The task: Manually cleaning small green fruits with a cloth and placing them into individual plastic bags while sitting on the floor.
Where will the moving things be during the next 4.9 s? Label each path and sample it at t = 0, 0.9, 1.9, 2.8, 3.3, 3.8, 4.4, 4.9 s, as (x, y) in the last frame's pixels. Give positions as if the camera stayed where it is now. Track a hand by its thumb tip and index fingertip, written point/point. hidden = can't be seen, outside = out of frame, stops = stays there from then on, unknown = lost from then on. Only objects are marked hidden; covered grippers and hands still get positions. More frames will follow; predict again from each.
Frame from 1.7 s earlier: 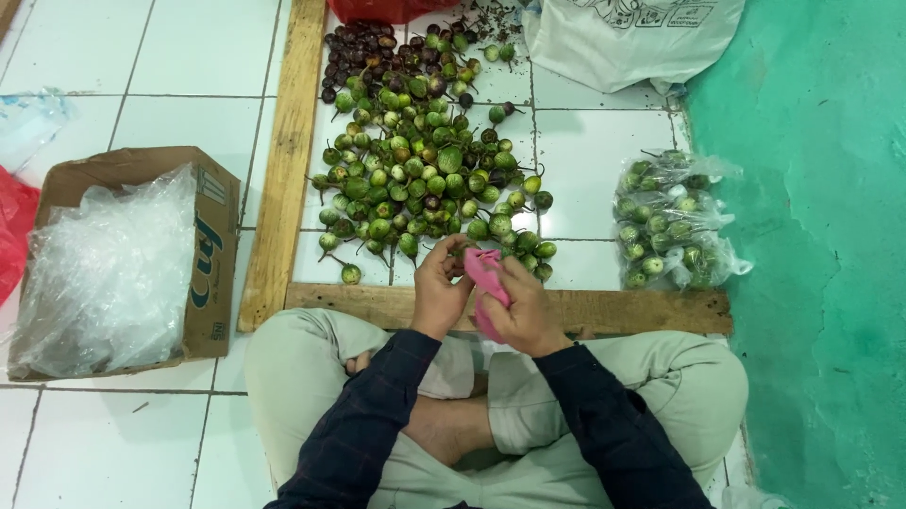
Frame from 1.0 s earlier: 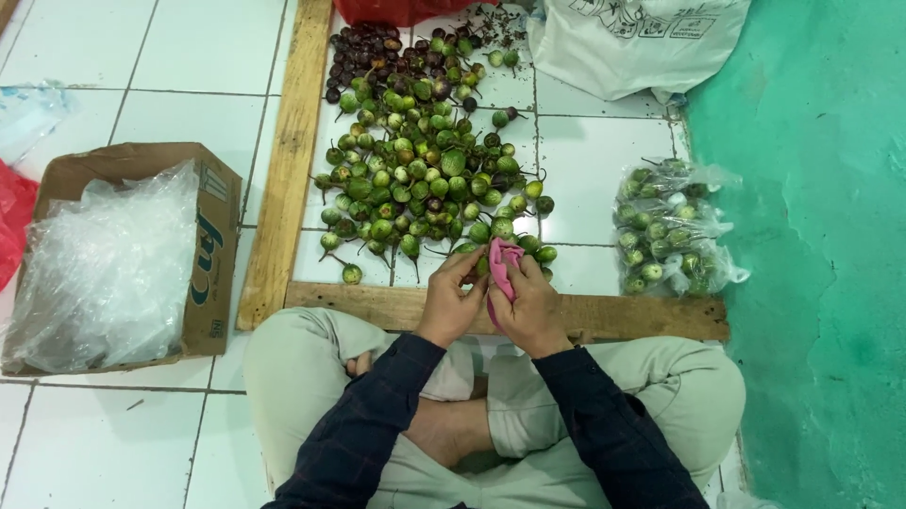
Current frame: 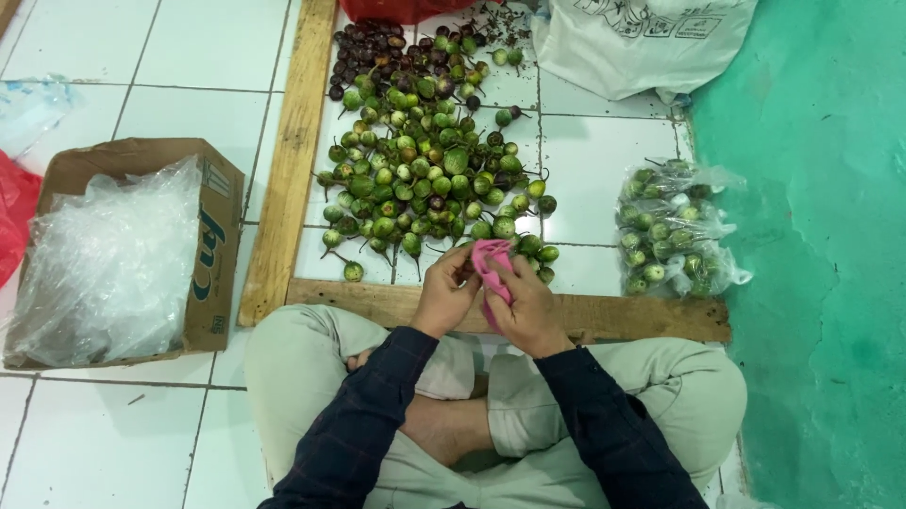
pink cloth: (493, 273) (479, 302) (492, 349) (494, 346) (492, 337) (486, 311) (488, 305) (500, 273)
small yellow-green fruit: (471, 266) (465, 241) (435, 309) (439, 316) stops
left hand: (485, 270)/(485, 241) (460, 244)/(464, 229) (448, 317)/(434, 308) (455, 295)/(438, 275) (444, 265)/(436, 254) (458, 231)/(457, 230) (456, 241)/(450, 227) (500, 282)/(500, 242)
right hand: (487, 284)/(482, 263) (475, 294)/(462, 289) (472, 324)/(481, 332) (478, 320)/(486, 312) (479, 314)/(484, 302) (473, 294)/(482, 280) (478, 289)/(485, 275) (484, 273)/(493, 257)

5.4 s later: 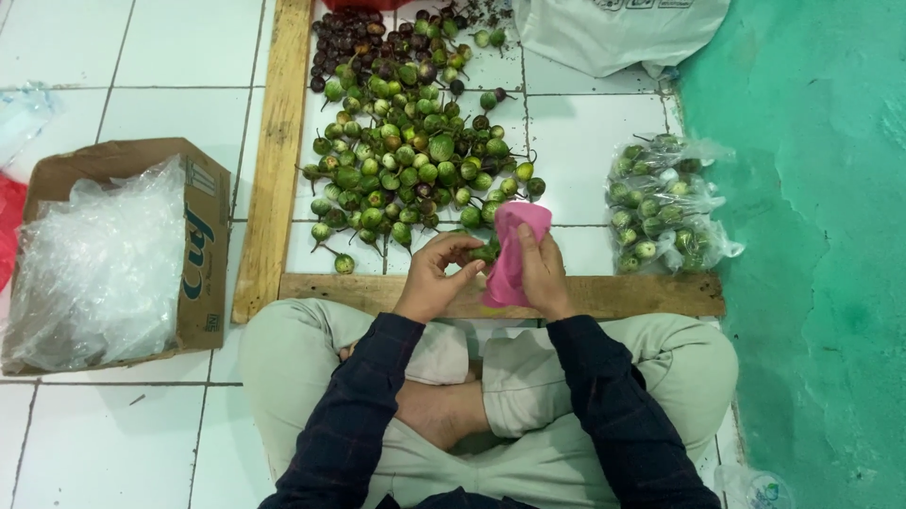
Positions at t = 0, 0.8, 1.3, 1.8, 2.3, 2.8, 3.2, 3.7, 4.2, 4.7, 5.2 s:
pink cloth: (512, 252) (493, 264) (506, 259) (538, 241) (464, 272) (484, 247) (493, 275) (481, 274) (491, 264) (499, 266) (486, 275)
small green fruit: (483, 254) (474, 244) (484, 258) (482, 250) (443, 223) (468, 249) (455, 225) (465, 241) (475, 246) (485, 251) (466, 243)
left hand: (483, 262)/(479, 242) (481, 251)/(467, 225) (480, 252)/(486, 239) (476, 248)/(480, 228) (435, 226)/(439, 208) (479, 250)/(477, 233) (447, 228)/(448, 210) (465, 242)/(471, 230) (483, 254)/(479, 227) (480, 252)/(477, 234) (462, 244)/(460, 234)
right hand: (527, 231)/(506, 239) (490, 239)/(477, 244) (497, 232)/(498, 240) (557, 213)/(544, 213) (464, 282)/(450, 262) (478, 247)/(482, 229) (492, 247)/(498, 261) (474, 257)/(491, 245) (485, 247)/(490, 249) (507, 223)/(494, 232) (477, 252)/(494, 257)

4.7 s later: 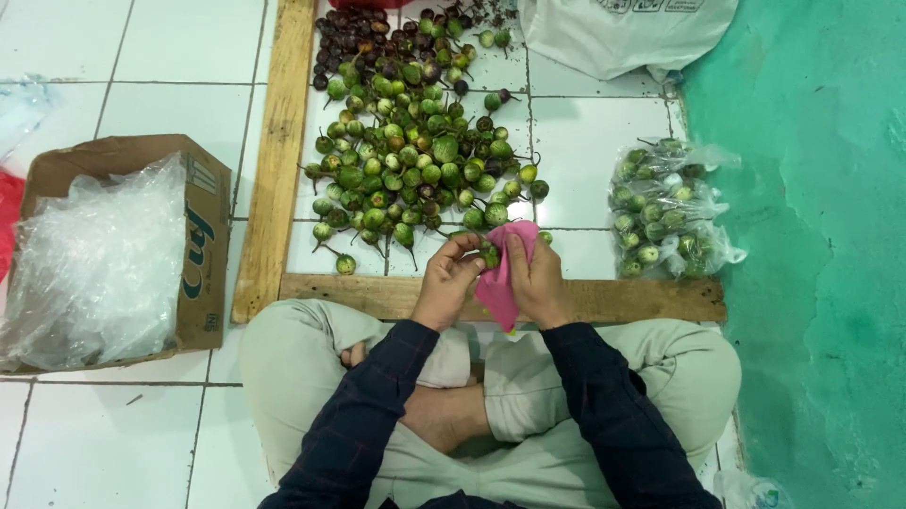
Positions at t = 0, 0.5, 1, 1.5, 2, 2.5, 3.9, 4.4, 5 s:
pink cloth: (503, 273) (490, 281) (493, 292) (512, 278) (578, 252) (591, 245) (610, 226) (532, 252) (511, 260)
small green fruit: (488, 257) (469, 249) (479, 252) (413, 260) hidden hidden (409, 306) stops
small green fruit: hidden hidden hidden hidden hidden hidden hidden (503, 229) (486, 255)
left hand: (483, 258)/(481, 240) (465, 249)/(463, 240) (481, 256)/(477, 242) (429, 259)/(424, 250) (413, 302)/(406, 299) (420, 292)/(407, 282) (541, 277)/(553, 253) (520, 251)/(516, 227) (486, 270)/(462, 223)
right hand: (511, 230)/(498, 239) (481, 258)/(498, 264) (488, 253)/(489, 277) (512, 237)/(514, 255) (596, 215)/(589, 223) (608, 210)/(603, 217) (673, 192)/(640, 191) (509, 205)/(499, 211) (513, 219)/(513, 213)

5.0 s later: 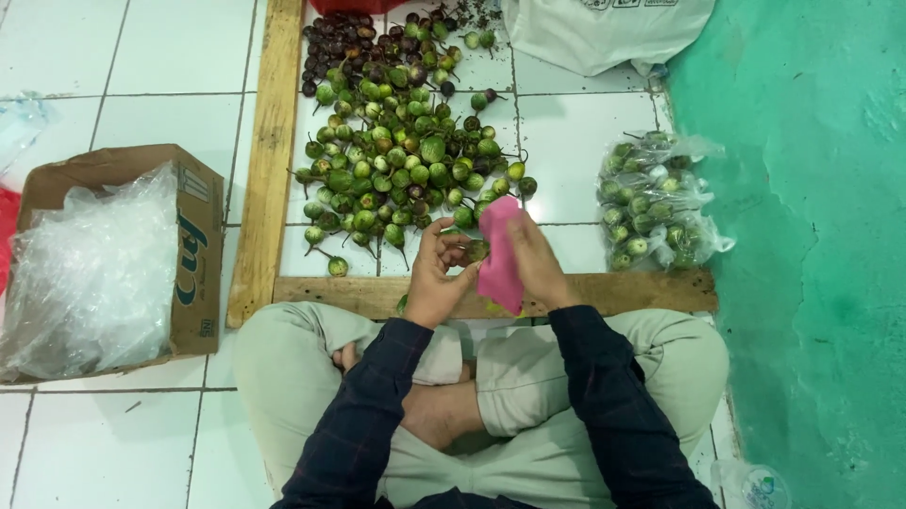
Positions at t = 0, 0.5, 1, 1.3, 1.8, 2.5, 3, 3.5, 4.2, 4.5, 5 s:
pink cloth: (500, 254) (489, 261) (475, 266) (489, 266) (487, 267) (486, 264) (479, 266) (490, 268) (473, 258) (463, 242) (476, 270)
small green fruit: (476, 250) (470, 253) (458, 251) (474, 243) (474, 248) (472, 243) (462, 254) hidden hidden hidden (457, 233)
left hand: (476, 265)/(451, 219) (479, 264)/(468, 238) (463, 248)/(460, 235) (469, 248)/(468, 222) (469, 252)/(468, 237) (464, 247)/(468, 234) (460, 246)/(469, 245) (484, 265)/(479, 253) (461, 247)/(463, 238) (446, 241)/(448, 236) (448, 237)/(453, 221)
right hand: (499, 214)/(502, 209) (480, 241)/(480, 239) (466, 240)/(465, 239) (493, 226)/(482, 244) (485, 235)/(486, 250) (507, 225)/(488, 250) (475, 246)/(486, 245) (471, 250)/(476, 247) (470, 253)/(468, 226) (463, 265)/(449, 236) (492, 237)/(483, 217)

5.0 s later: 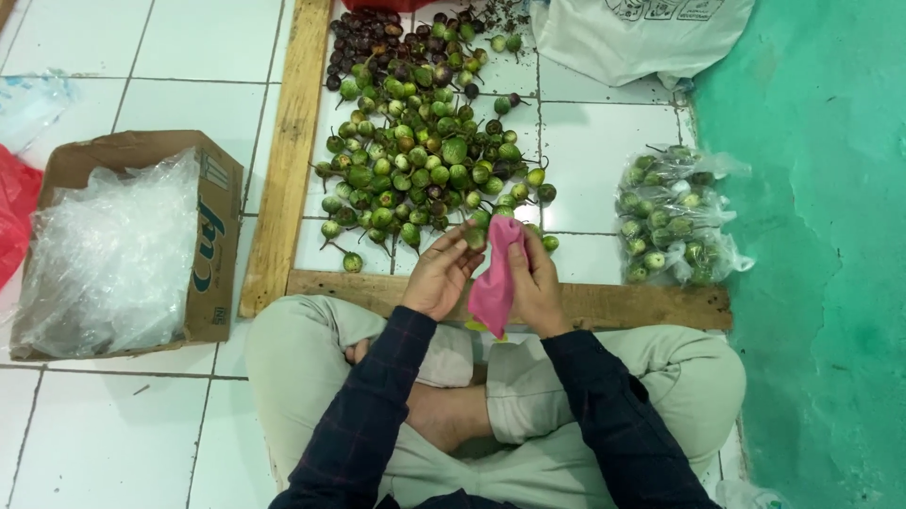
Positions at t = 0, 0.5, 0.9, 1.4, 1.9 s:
small green fruit: (476, 238) (492, 252) (490, 256) (497, 253) (486, 256)
left hand: (467, 241)/(473, 225) (488, 257)/(487, 239) (495, 261)/(492, 242) (501, 256)/(498, 243) (480, 252)/(484, 248)
right hand: (514, 244)/(505, 223) (517, 237)/(498, 246) stops

